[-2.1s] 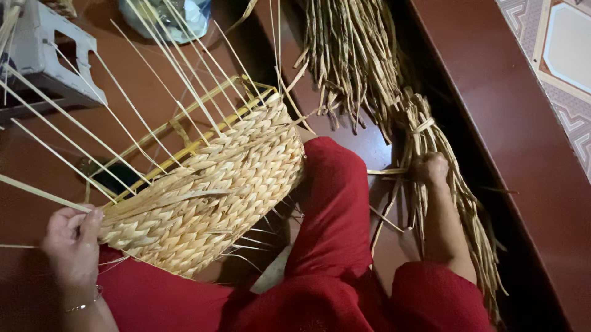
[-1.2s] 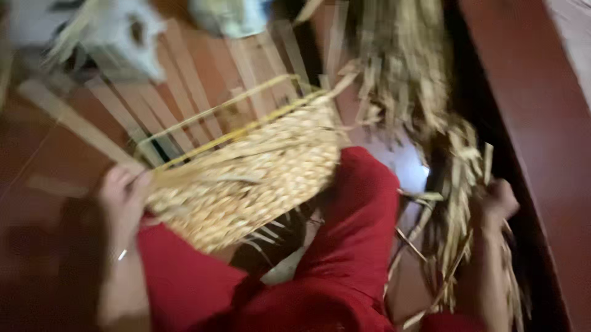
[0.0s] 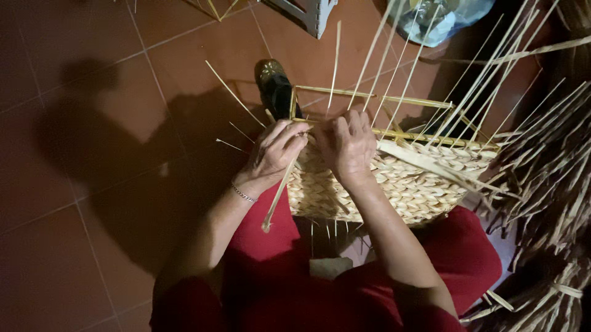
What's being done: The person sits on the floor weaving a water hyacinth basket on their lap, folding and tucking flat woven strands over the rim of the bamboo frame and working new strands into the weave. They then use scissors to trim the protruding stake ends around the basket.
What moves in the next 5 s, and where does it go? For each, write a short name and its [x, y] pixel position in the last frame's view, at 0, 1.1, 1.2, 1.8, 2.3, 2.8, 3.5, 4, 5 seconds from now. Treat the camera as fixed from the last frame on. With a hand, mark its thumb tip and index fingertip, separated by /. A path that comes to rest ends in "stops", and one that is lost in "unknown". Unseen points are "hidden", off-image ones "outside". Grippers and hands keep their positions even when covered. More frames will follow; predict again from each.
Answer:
flat dried water hyacinth strand: [427, 165] [434, 183] [444, 213] hidden hidden hidden hidden hidden hidden
left hand: [302, 142]/[301, 139] [304, 148]/[320, 133] [313, 147]/[320, 131] [317, 137]/[317, 136] [322, 122]/[329, 102] [320, 133]/[329, 131] [326, 126]/[320, 123] [331, 134]/[336, 128] [332, 124]/[327, 123]
right hand: [319, 129]/[334, 129] [347, 142]/[341, 132] [353, 131]/[351, 128] [346, 132]/[356, 129] [361, 147]/[361, 144] [367, 169]/[369, 160] [349, 137]/[361, 107] [348, 154]/[344, 148] [374, 169]/[362, 154]

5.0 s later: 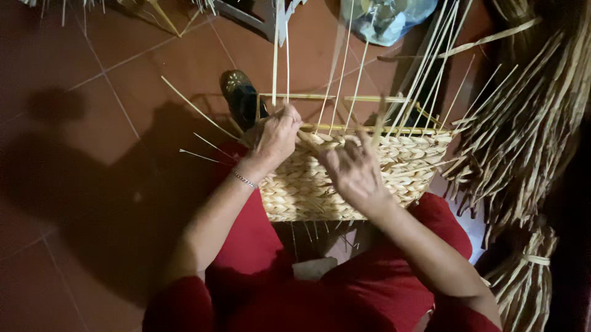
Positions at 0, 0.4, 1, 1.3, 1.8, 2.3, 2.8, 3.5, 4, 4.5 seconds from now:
left hand: [298, 121]/[293, 120] [299, 122]/[298, 104] [301, 122]/[303, 120] [300, 143]/[312, 130] [303, 133]/[310, 130] [308, 127]/[301, 125] [311, 143]/[319, 133] [304, 140]/[307, 136] [311, 127]/[307, 110] [312, 140]/[322, 133]
right hand: [341, 159]/[328, 145] [432, 166]/[447, 171] [426, 174]/[422, 162] [352, 157]/[352, 149] [365, 136]/[362, 134] [329, 123]/[332, 107] [322, 165]/[315, 156] [327, 138]/[340, 125] [332, 157]/[343, 142] [350, 176]/[356, 168]

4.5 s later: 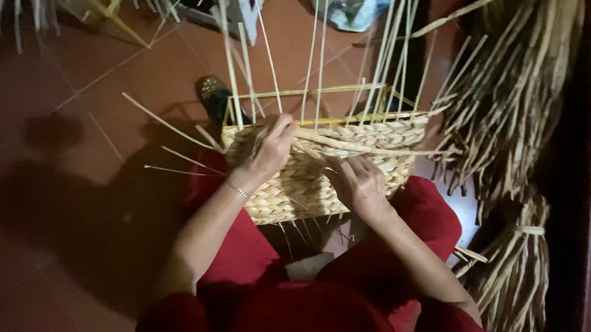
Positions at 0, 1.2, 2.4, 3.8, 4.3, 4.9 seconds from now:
woven water hyacinth basket: [323, 164] [324, 167] [324, 164] [322, 166] [305, 174] [292, 170]
left hand: [287, 136]/[295, 127] [296, 137]/[297, 127] [301, 109]/[298, 111] [292, 124]/[288, 91] [264, 136]/[263, 131] [261, 134]/[258, 128]
right hand: [329, 168]/[334, 159] [294, 156]/[283, 139] [336, 152]/[331, 142] [450, 141]/[461, 136] [545, 232]/[547, 229] [498, 259]/[501, 260]

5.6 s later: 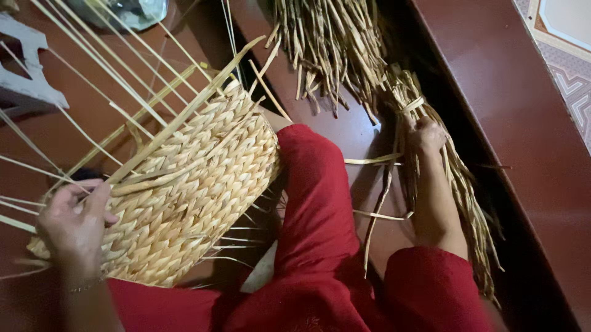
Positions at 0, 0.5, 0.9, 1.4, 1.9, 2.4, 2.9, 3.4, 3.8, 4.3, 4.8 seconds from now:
woven water hyacinth basket: [174, 189] [173, 191] [187, 186] [192, 168] [183, 167] [188, 168] [189, 168] [190, 169] [183, 171] [188, 169] [196, 169]
flat dried water hyacinth strand: hidden hidden [422, 122] [331, 108] [226, 115] [232, 119] [230, 117] [250, 110] [249, 114] [268, 120] [283, 125]
left hand: [106, 188]/[99, 187] [102, 189]/[96, 195] [109, 184]/[97, 178] [128, 166]/[111, 158] [143, 162]/[139, 159] [144, 173]/[142, 171] [140, 146]/[130, 137] [144, 138]/[147, 132] [167, 159]/[160, 140] [161, 148]/[153, 141] [148, 141]/[148, 140]
right hand: [407, 117]/[418, 123] [423, 121]/[428, 122] [425, 129]/[431, 137] [266, 114]/[267, 110] [152, 139]/[148, 132] [142, 150]/[147, 138] [176, 150]/[164, 139] [200, 144]/[193, 135] [157, 128]/[147, 124] [166, 124]/[161, 110] [171, 132]/[184, 123]

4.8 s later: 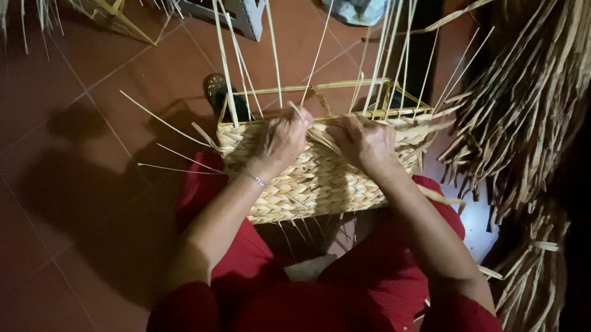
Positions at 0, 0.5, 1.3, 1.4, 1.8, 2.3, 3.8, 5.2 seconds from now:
flat dried water hyacinth strand: [423, 191] [422, 188] [392, 210] [367, 211] [342, 183] [340, 174] [338, 155] hidden
left hand: [305, 119]/[305, 119] [309, 121]/[310, 124] [314, 129]/[317, 130] [311, 130]/[315, 131] [314, 134]/[317, 133] [312, 96]/[311, 96] [303, 127]/[308, 124] [307, 113]/[306, 108]
right hand: [331, 128]/[344, 128] [361, 165]/[371, 158] [492, 181]/[500, 162] [411, 156]/[413, 141] [328, 150]/[323, 132] [323, 144]/[324, 123] [326, 143]/[330, 126] [334, 128]/[335, 118]

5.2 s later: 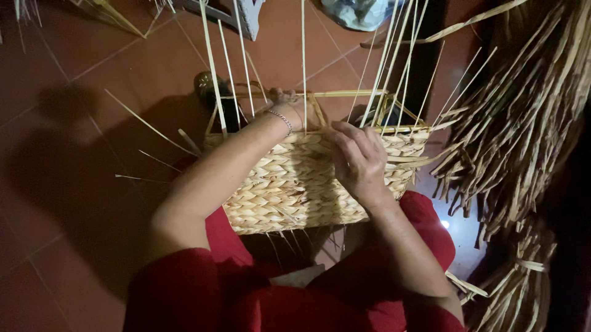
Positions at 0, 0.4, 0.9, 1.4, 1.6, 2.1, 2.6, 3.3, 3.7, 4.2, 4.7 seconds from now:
left hand: [300, 120]/[301, 113] [303, 120]/[305, 114] [312, 120]/[322, 115] [342, 129]/[335, 131] [346, 130]/[336, 134] [357, 124]/[340, 131] [367, 119]/[348, 130] [297, 123]/[298, 120] [311, 144]/[317, 142] [310, 139]/[316, 135] [333, 138]/[336, 122]
right hand: [328, 141]/[330, 132] [328, 128]/[330, 120] [342, 120]/[358, 127] [372, 146]/[374, 142] [372, 151]/[381, 151] [368, 145]/[370, 139] [366, 148]/[368, 130] [355, 132]/[359, 130] [349, 140]/[346, 124] [352, 130]/[362, 129] [333, 129]/[338, 112]

